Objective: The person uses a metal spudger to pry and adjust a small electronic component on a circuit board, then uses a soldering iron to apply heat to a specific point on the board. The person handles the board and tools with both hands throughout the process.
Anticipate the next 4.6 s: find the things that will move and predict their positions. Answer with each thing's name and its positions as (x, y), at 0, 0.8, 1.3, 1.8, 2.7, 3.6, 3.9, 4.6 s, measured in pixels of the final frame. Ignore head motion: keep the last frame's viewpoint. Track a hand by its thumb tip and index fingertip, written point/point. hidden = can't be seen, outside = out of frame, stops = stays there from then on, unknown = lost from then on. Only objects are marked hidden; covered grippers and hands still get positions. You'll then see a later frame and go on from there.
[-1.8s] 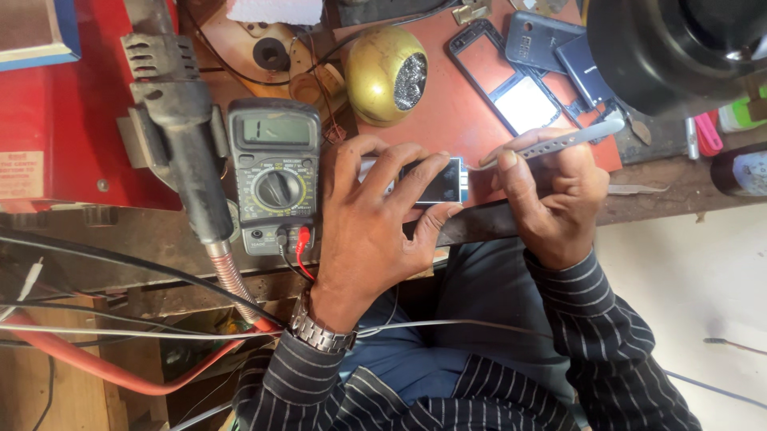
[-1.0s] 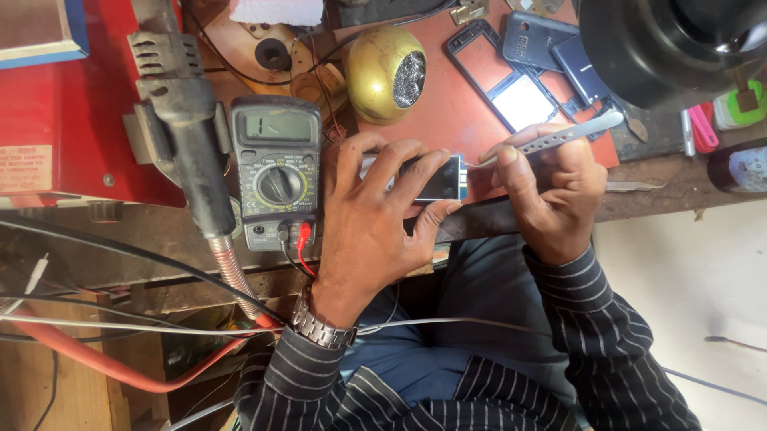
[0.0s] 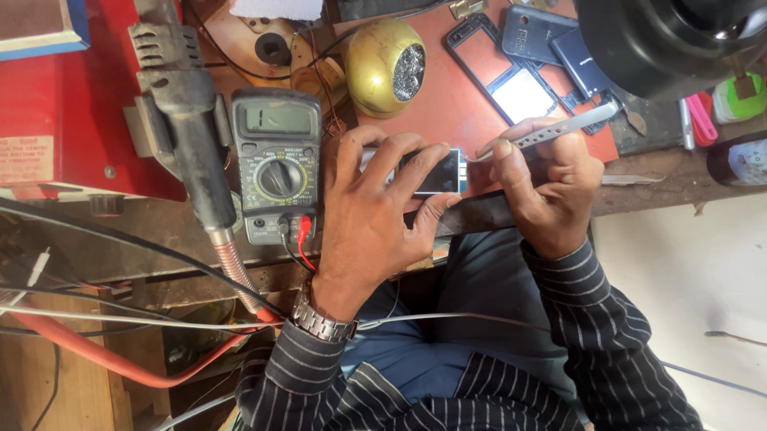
curved metal tweezers: (546, 133) (546, 134) (550, 135) (549, 133) (549, 134) (550, 134) (559, 134) (537, 99)
right hand: (504, 143)/(510, 137) (503, 143)/(510, 139) (507, 144)/(511, 137) (508, 144)/(513, 139) (508, 145)/(512, 137) (508, 143)/(513, 143) (520, 142)/(526, 143) (533, 139)/(544, 114)

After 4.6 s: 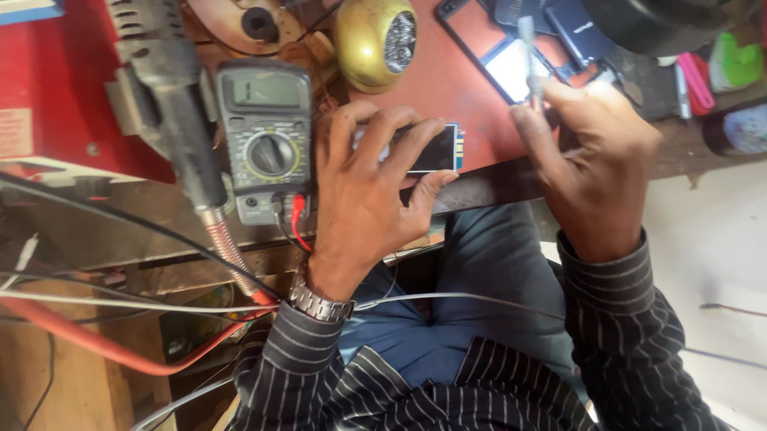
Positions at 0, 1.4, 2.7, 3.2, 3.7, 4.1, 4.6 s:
curved metal tweezers: (532, 69) (496, 119) stops
pink toothbrush: (694, 79) hidden (482, 150) (477, 143) (593, 89) hidden hidden
right hand: (528, 113)/(539, 87) (757, 63)/(761, 41) (521, 195)/(493, 147) (528, 196)/(494, 145) (629, 190)/(621, 160) (726, 59)/(731, 71) (511, 113)/(513, 82)

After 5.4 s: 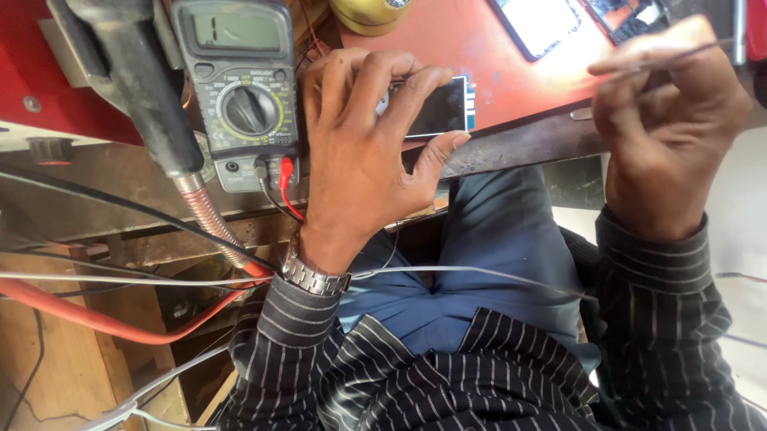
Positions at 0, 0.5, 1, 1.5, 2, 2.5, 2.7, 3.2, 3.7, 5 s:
curved metal tweezers: (671, 57) (565, 120) (553, 86) (554, 85) (548, 99) stops
right hand: (611, 68)/(610, 75) (568, 123)/(538, 84) (520, 94)/(537, 61) (526, 78)/(526, 53) (526, 95)/(525, 87) stops

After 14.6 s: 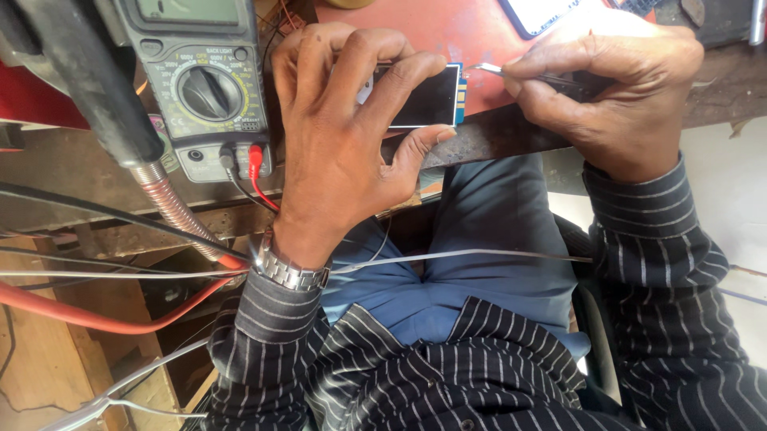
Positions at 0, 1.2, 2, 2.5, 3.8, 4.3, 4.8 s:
curved metal tweezers: (545, 78) (552, 77) (546, 80) (549, 81) (502, 43) stops

